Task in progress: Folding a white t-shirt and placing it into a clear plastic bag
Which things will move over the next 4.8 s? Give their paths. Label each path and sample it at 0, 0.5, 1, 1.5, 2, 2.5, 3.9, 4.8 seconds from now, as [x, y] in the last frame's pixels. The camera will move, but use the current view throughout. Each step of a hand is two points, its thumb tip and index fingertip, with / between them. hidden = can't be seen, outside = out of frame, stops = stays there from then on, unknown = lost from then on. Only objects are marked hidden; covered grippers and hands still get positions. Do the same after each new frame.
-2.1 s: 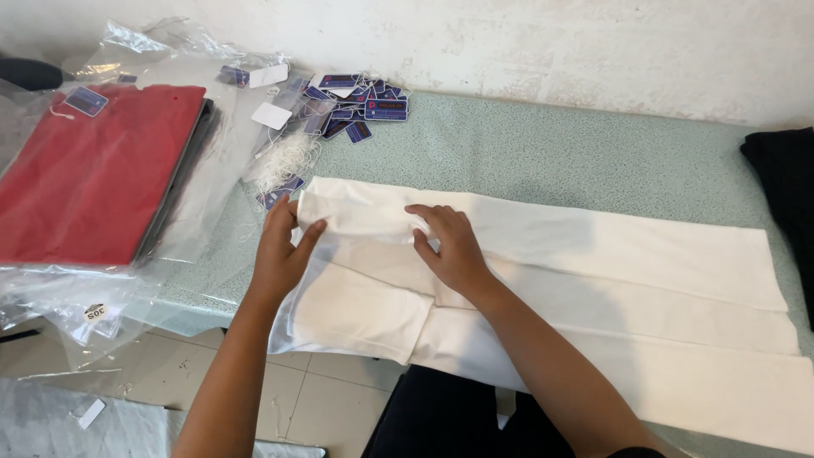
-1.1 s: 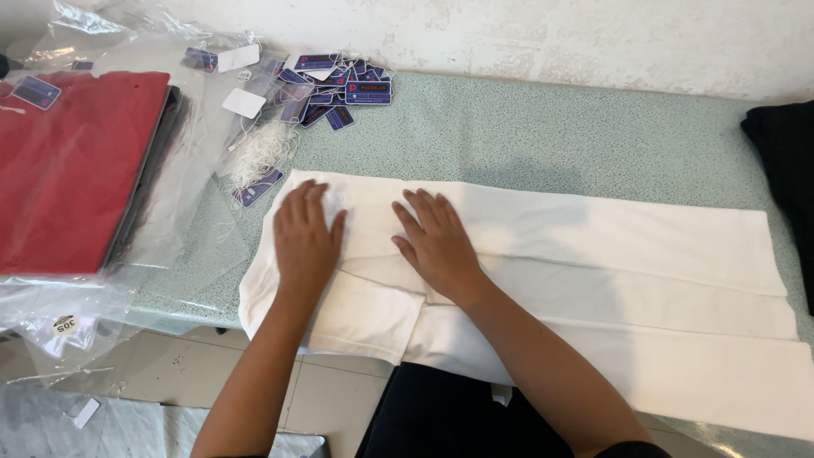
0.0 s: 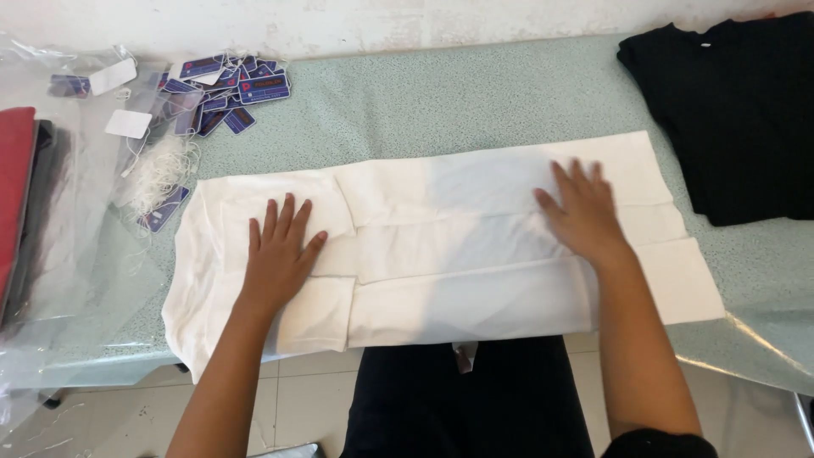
white t-shirt: [439, 248] [446, 253] [441, 245] [421, 210] [416, 217] [410, 254] [515, 257] [524, 218]
left hand: [323, 225]/[304, 199] [272, 295]/[258, 260] [282, 289]/[261, 261] [276, 332]/[217, 318] [263, 379]/[257, 356] [295, 418]/[235, 404] [424, 245]/[425, 223] [467, 157]/[457, 145]
right hand: [532, 193]/[549, 164] [565, 258]/[586, 213] [548, 220]/[562, 185] [522, 149]/[532, 109] [385, 332]/[380, 275] [339, 415]/[303, 391] [611, 282]/[593, 258] [627, 177]/[626, 163]

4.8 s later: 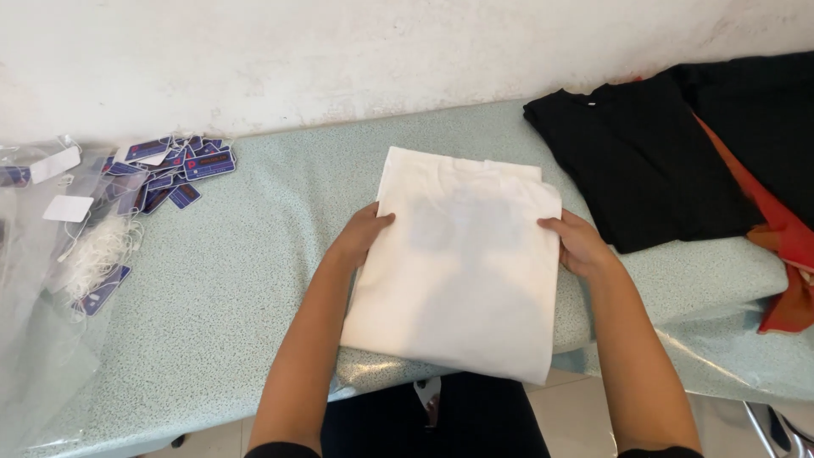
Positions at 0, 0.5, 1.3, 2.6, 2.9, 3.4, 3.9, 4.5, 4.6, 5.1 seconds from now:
white t-shirt: [458, 265] [463, 256] [458, 253] [413, 268] [416, 264] [412, 264] [410, 255] [414, 262] [416, 261] [409, 249]
left hand: [400, 215]/[392, 204] [404, 185]/[395, 159] [413, 213]/[395, 180] [395, 330]/[350, 297] [389, 246]/[361, 221] [373, 205]/[348, 186] [378, 198]/[345, 174] [428, 336]/[398, 297] [424, 341]/[388, 296] [415, 333]/[379, 287]
right hand: [539, 222]/[540, 209] [538, 185]/[545, 176] [507, 206]/[528, 178] [487, 287]/[514, 259] [446, 224]/[464, 200] [438, 180]/[442, 161] [433, 174]/[439, 150] [429, 317]/[439, 278] [429, 315]/[438, 275] [437, 291]/[444, 257]

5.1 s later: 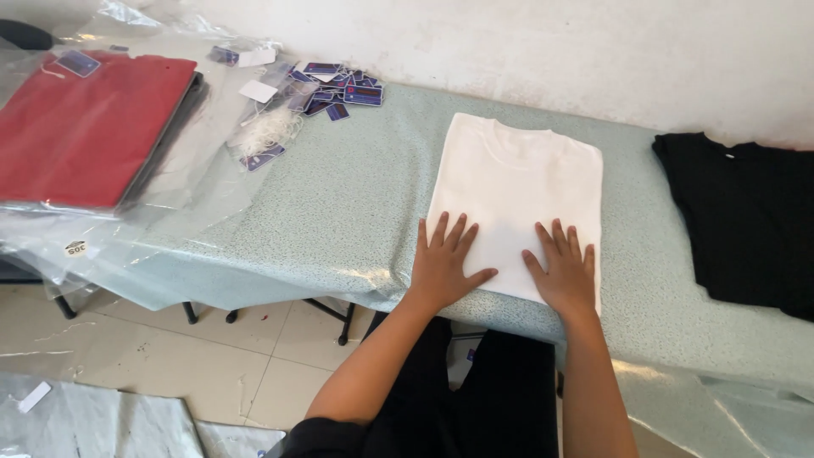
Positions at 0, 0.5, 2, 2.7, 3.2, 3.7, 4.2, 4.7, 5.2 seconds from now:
blue hang tag: [263, 155] [263, 155] [358, 197] [283, 169] stops
blue hang tag with string: [362, 94] [362, 94] [362, 94] [362, 94] [362, 95] [373, 126] [382, 139] [382, 143] [471, 156]
left hand: [498, 270]/[476, 227] [367, 178]/[344, 164] [382, 219]/[378, 209] [309, 138]/[305, 129] [372, 116]/[356, 100] [409, 145]/[387, 132] [390, 146]/[378, 137] [393, 151]/[377, 135] [476, 147]/[471, 138]
right hand: [523, 251]/[537, 228] [518, 251]/[533, 229] [520, 252]/[534, 230] [524, 254]/[537, 230] [526, 253]/[538, 228] [525, 253]/[538, 229] [526, 253]/[538, 229] [524, 248]/[536, 230] [523, 199]/[525, 195]

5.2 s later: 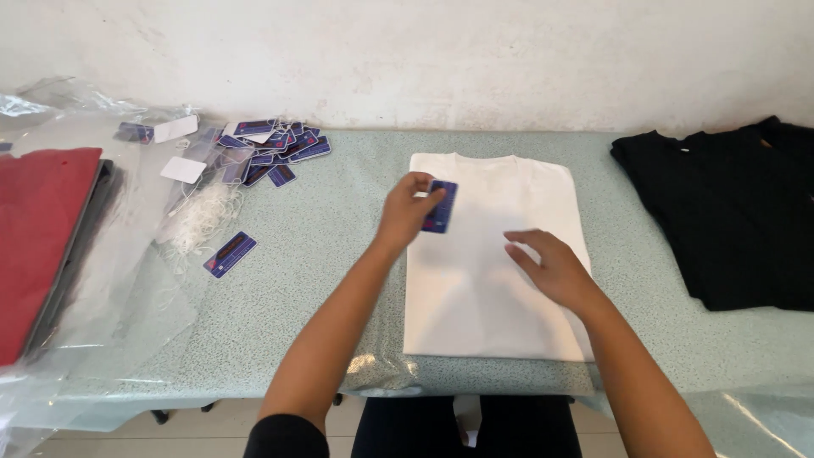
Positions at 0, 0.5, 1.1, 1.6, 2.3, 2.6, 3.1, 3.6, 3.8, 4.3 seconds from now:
blue hang tag with string: [439, 206] [487, 233] [496, 236] [493, 243] [484, 245] [492, 244] stops
left hand: [442, 194]/[434, 184] [489, 209]/[488, 217] [498, 224]/[496, 221] [495, 231]/[492, 218] [487, 236]/[479, 217] [487, 240]/[481, 218] [487, 240]/[481, 216] [486, 240]/[481, 217] [487, 238]/[483, 214] [507, 244]/[487, 214]
right hand: [505, 248]/[504, 238] [492, 227]/[493, 234] [519, 193]/[503, 191] [526, 191]/[517, 178] [503, 199]/[484, 192] [496, 199]/[490, 192] [496, 199]/[495, 198] [496, 196]/[500, 197] [513, 184]/[512, 180] [498, 202]/[493, 193]

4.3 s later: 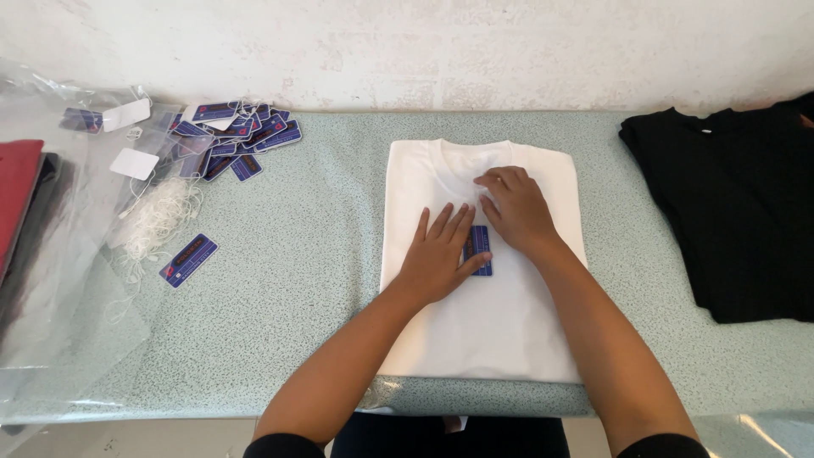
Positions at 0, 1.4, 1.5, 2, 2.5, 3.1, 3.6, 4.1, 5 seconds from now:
clear plastic bag: hidden [89, 287] [93, 287] [245, 211] [330, 274] [352, 283] [352, 278] [355, 273] [350, 278]
left hand: [493, 252]/[473, 213] [178, 228]/[152, 200] [170, 228]/[152, 201] [305, 202]/[310, 177] [370, 345]/[394, 320] [379, 354]/[397, 334] [381, 356]/[399, 336] [374, 355]/[396, 338] [373, 350]/[394, 330]
right hand: [486, 198]/[482, 186] [480, 195]/[489, 166] [481, 195]/[489, 165] [476, 192]/[489, 167] [458, 199]/[451, 213] [458, 218]/[465, 218] [459, 216]/[447, 212] [460, 216]/[450, 203] [467, 200]/[462, 204]

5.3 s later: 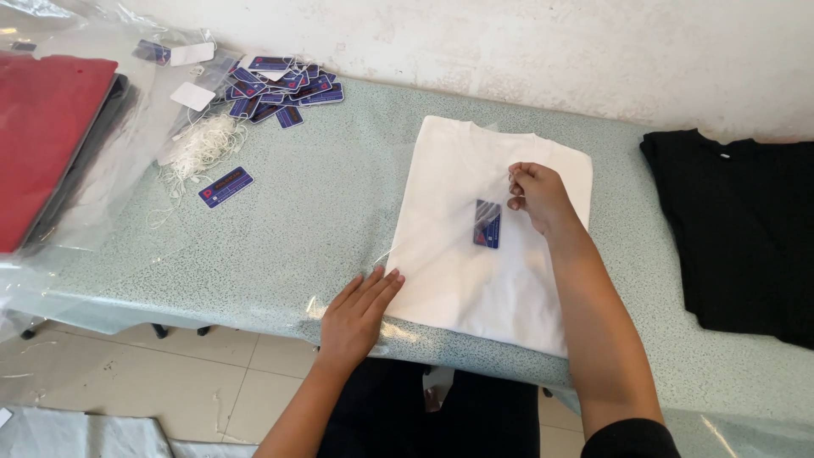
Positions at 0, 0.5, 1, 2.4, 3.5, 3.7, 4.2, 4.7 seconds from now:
white t-shirt: [492, 232] [492, 232] [492, 232] [492, 232] [516, 251] [558, 273] [572, 282] [610, 275]
blue hang tag with string: [487, 224] [487, 224] [487, 224] [487, 224] [487, 224] [562, 272] [568, 279] hidden
clear plastic bag: [375, 223] [371, 225] [368, 225] [375, 246] [293, 245] [281, 242] stops
left hand: [384, 294]/[405, 277] [396, 303]/[404, 276] [400, 303]/[409, 280] [408, 351]/[414, 320] [399, 369]/[427, 324] [393, 349]/[413, 322] [359, 335]/[368, 303] [356, 341]/[371, 311]
right hand: [516, 174]/[508, 172] [501, 179]/[478, 193] [487, 192]/[476, 204] [534, 156]/[530, 168] [558, 328]/[572, 290] [625, 335]/[631, 298] [507, 313]/[509, 317] [662, 281]/[650, 287]

